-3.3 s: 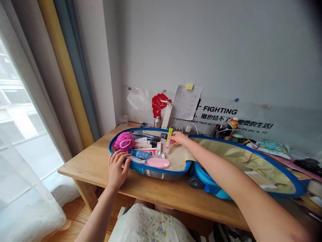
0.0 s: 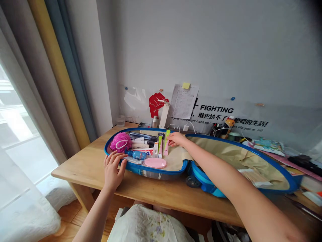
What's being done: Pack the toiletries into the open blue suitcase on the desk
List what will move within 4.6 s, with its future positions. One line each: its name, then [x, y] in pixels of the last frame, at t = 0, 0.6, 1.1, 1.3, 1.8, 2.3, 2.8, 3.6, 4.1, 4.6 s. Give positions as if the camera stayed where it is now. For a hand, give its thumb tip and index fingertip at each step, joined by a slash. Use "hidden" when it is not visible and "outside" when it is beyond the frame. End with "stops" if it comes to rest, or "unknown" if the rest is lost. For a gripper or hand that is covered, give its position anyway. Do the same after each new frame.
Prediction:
green and pink sachet: hidden hidden hidden hidden [214, 172] [214, 172] [213, 172] [212, 147] [166, 138] [163, 141]
right hand: [163, 137]/[167, 140] [162, 143]/[164, 139] [162, 147]/[164, 140] [162, 145]/[166, 136] [184, 137]/[181, 134] [222, 176]/[213, 171] [219, 175]/[216, 174] [207, 144]/[205, 142] [166, 132]/[166, 133] unknown

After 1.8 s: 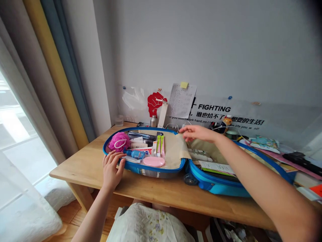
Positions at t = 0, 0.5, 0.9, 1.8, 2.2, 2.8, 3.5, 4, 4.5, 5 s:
green and pink sachet: [211, 171] [211, 171] [210, 170] [209, 146] [164, 137] [161, 140] [157, 145] stops
right hand: [182, 136]/[179, 133] [219, 174]/[211, 169] [216, 173]/[213, 171] [204, 142]/[202, 140] [164, 132]/[164, 132] unknown

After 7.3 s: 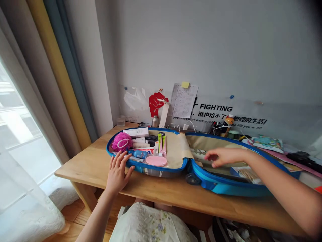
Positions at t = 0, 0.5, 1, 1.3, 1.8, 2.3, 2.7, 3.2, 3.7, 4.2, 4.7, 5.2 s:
black cylindrical bottle: hidden [226, 175] [207, 142] [142, 145] [139, 154] [141, 157] stops
small white bottle with printed label: [200, 152] [200, 152] [200, 152] [200, 152] [200, 152] [200, 152] [200, 152] [199, 151] [199, 151] [193, 132] [142, 146] [142, 147]
left hand: [132, 165]/[131, 154] [132, 165]/[131, 154] [132, 165]/[126, 151] [133, 165]/[123, 151] [141, 162]/[136, 142] [142, 163]/[138, 149] [139, 161]/[137, 149] [137, 160]/[137, 149] stops
right hand: [212, 164]/[205, 160] [229, 180]/[220, 175] [206, 146]/[198, 139] [148, 151]/[148, 142] [134, 159]/[137, 136] [171, 134]/[171, 126] [208, 152]/[205, 149] [204, 155]/[198, 152] [205, 154]/[202, 152] [198, 136]/[196, 133] [146, 149]/[144, 144] [147, 150]/[143, 142]

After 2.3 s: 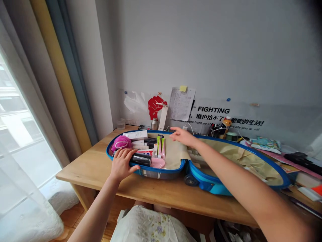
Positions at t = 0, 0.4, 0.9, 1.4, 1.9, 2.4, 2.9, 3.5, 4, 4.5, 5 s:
small white bottle with printed label: [198, 154] [198, 154] [196, 152] [196, 152] [190, 134] [141, 148] stops
slim white bottle: [201, 158] [201, 158] [201, 158] [201, 158] [201, 158] [201, 158] [201, 158] [201, 158] [197, 156] [198, 151] [179, 134]
left hand: [140, 165]/[137, 151] [138, 163]/[136, 151] [136, 162]/[136, 151] stops
right hand: [169, 136]/[169, 129] [206, 153]/[202, 150] [202, 156]/[197, 154] [203, 156]/[200, 154] [195, 138]/[193, 135] [145, 151]/[143, 147] [145, 152]/[142, 145] [201, 155]/[197, 152] [201, 160]/[195, 156] [202, 155]/[199, 151] [183, 139]/[180, 134]

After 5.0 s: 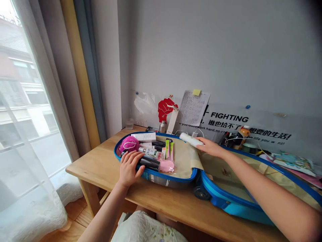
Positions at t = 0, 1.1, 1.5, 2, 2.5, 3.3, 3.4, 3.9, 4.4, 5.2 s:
slim white bottle: [191, 141] [148, 145] stops
small metallic clip: [226, 173] [226, 173] [226, 173] [226, 173] [226, 173] [220, 169] [220, 168] [202, 137] [169, 143] [167, 151]
right hand: [195, 145]/[191, 140] [156, 144]/[153, 141] [154, 146]/[154, 144] [156, 142]/[157, 142] [209, 139]/[208, 142] unknown

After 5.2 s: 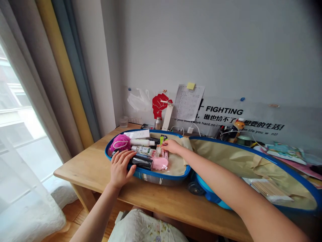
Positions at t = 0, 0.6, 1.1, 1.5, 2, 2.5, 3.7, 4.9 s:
small metallic clip: [159, 149] [164, 145] [164, 146] [162, 145] [159, 145] [158, 148] [158, 151] [170, 148]
right hand: [158, 147]/[163, 149] [159, 137]/[164, 143] [161, 138]/[163, 144] [160, 142]/[160, 144] [158, 141]/[158, 142] [158, 146]/[157, 146] [161, 154]/[162, 154] [166, 146]/[171, 147]

